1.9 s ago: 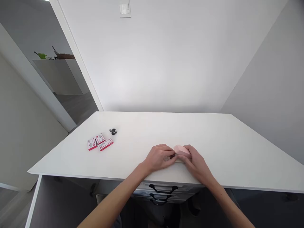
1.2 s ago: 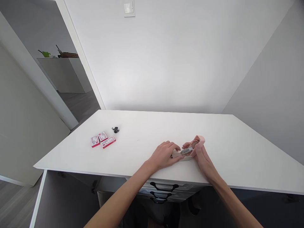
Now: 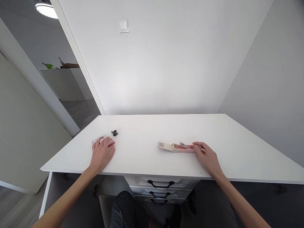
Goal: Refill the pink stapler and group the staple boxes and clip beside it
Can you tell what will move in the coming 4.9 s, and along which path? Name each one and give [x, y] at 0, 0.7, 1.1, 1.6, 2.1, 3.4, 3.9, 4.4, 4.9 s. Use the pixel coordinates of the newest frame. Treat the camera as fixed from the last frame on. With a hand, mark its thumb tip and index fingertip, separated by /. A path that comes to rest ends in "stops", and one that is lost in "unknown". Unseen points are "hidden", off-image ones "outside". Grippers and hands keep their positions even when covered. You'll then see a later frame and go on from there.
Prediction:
red and white staple box: [109, 143] [125, 151] [143, 150] [144, 151] [139, 145] [147, 155] [150, 155] [153, 150] [154, 149]
left hand: [114, 145]/[113, 139] [128, 152]/[125, 145] [144, 150]/[143, 143] [146, 154]/[144, 144] [140, 145]/[138, 140] [150, 161]/[149, 146] [150, 158]/[150, 145] [145, 153]/[148, 147] [146, 152]/[148, 147]
right hand: [195, 146]/[193, 145] [201, 146]/[199, 144] [185, 152]/[183, 153] [157, 154]/[155, 153] [158, 153]/[156, 154] [156, 159]/[151, 156] [158, 155]/[155, 154] [161, 151]/[159, 151] [161, 151]/[161, 152]

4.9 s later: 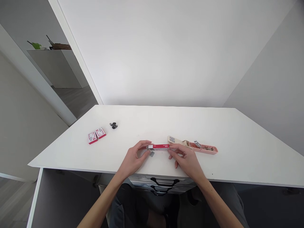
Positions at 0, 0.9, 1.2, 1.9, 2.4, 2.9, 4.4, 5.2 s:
red and white staple box: [160, 147] [158, 154] [158, 154] [157, 159] [141, 144] [110, 138] stops
silver strip of staples: [152, 154] [152, 154] [152, 154] [152, 154] [152, 154] [152, 154] [159, 155] [189, 157]
left hand: [151, 151]/[152, 143] [156, 163]/[153, 149] [156, 160]/[154, 149] [157, 172]/[156, 153] [138, 143]/[138, 140] [109, 139]/[104, 134] [147, 139]/[160, 128] [156, 144]/[171, 140]
right hand: [169, 149]/[167, 150] [168, 152]/[164, 145] [168, 153]/[164, 146] [165, 159]/[162, 153] [166, 156]/[163, 149] [167, 156]/[163, 151] [154, 155]/[154, 155] [190, 159]/[187, 158]

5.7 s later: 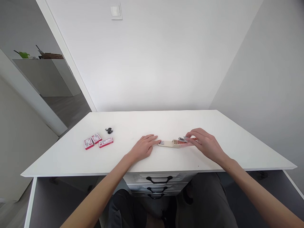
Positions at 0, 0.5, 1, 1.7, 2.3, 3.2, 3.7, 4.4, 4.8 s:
pink stapler: [180, 142] [178, 143] [178, 143] [173, 143] [165, 142] [180, 139] [178, 139] stops
red and white staple box: [106, 142] [106, 142] [106, 142] [106, 142] [106, 142] [106, 142] [110, 140] [160, 144] [170, 143]
left hand: [150, 146]/[161, 141] [151, 145]/[161, 141] [152, 145]/[161, 142] [152, 146]/[161, 141] [152, 146]/[160, 141] [131, 141]/[133, 134] [114, 148]/[113, 140] [159, 154]/[164, 141] [167, 153]/[173, 140]
right hand: [188, 138]/[187, 140] [185, 138]/[184, 141] [185, 143]/[185, 140] [172, 138]/[175, 135] [160, 140]/[164, 140] [178, 148]/[180, 138] [178, 150]/[179, 143] stops

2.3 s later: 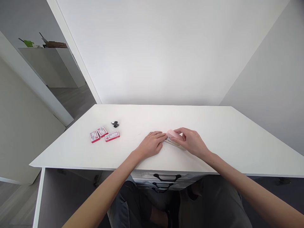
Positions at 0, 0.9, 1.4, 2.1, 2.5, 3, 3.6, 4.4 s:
pink stapler: [175, 138] [192, 136] [189, 136] stops
red and white staple box: [113, 136] [113, 136] [117, 134] [174, 141] [186, 141] [195, 142] stops
red and white staple box: [95, 136] [95, 136] [95, 136] [95, 136] [95, 136] [95, 136] [121, 137] [154, 138]
red and white staple box: [102, 132] [102, 132] [102, 132] [102, 132] [102, 132] [102, 132] [107, 131] [160, 134]
left hand: [161, 142]/[170, 137] [139, 135]/[141, 128] [121, 142]/[120, 134] [170, 151]/[175, 138] [178, 151]/[186, 137] [167, 147]/[173, 134] [110, 134]/[106, 127] [163, 140]/[161, 129]
right hand: [172, 136]/[175, 136] [190, 145]/[192, 135] [191, 148]/[191, 140] stops

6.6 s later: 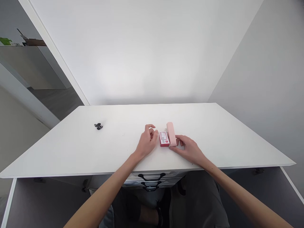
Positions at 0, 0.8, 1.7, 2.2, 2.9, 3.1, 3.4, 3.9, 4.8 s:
black binder clip: [98, 126] [98, 126] [113, 128] [149, 128] [162, 129] stops
left hand: [156, 131]/[156, 129] [140, 131]/[140, 127] [109, 136]/[111, 124] [141, 135]/[149, 122] [145, 130]/[147, 119] [131, 130]/[131, 123] [123, 132]/[123, 125] stops
right hand: [171, 146]/[171, 139] [172, 147]/[171, 140] [172, 147]/[172, 140] [172, 146]/[171, 140] [172, 146]/[171, 139] [172, 146]/[171, 138] [171, 146]/[171, 139] [149, 164]/[147, 150] [143, 135]/[151, 127]

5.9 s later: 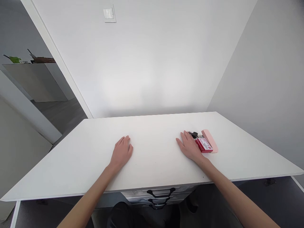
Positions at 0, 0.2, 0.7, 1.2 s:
right hand: [178, 139]/[181, 134] [177, 138]/[181, 132] [175, 130]/[182, 126] [179, 132]/[185, 128]

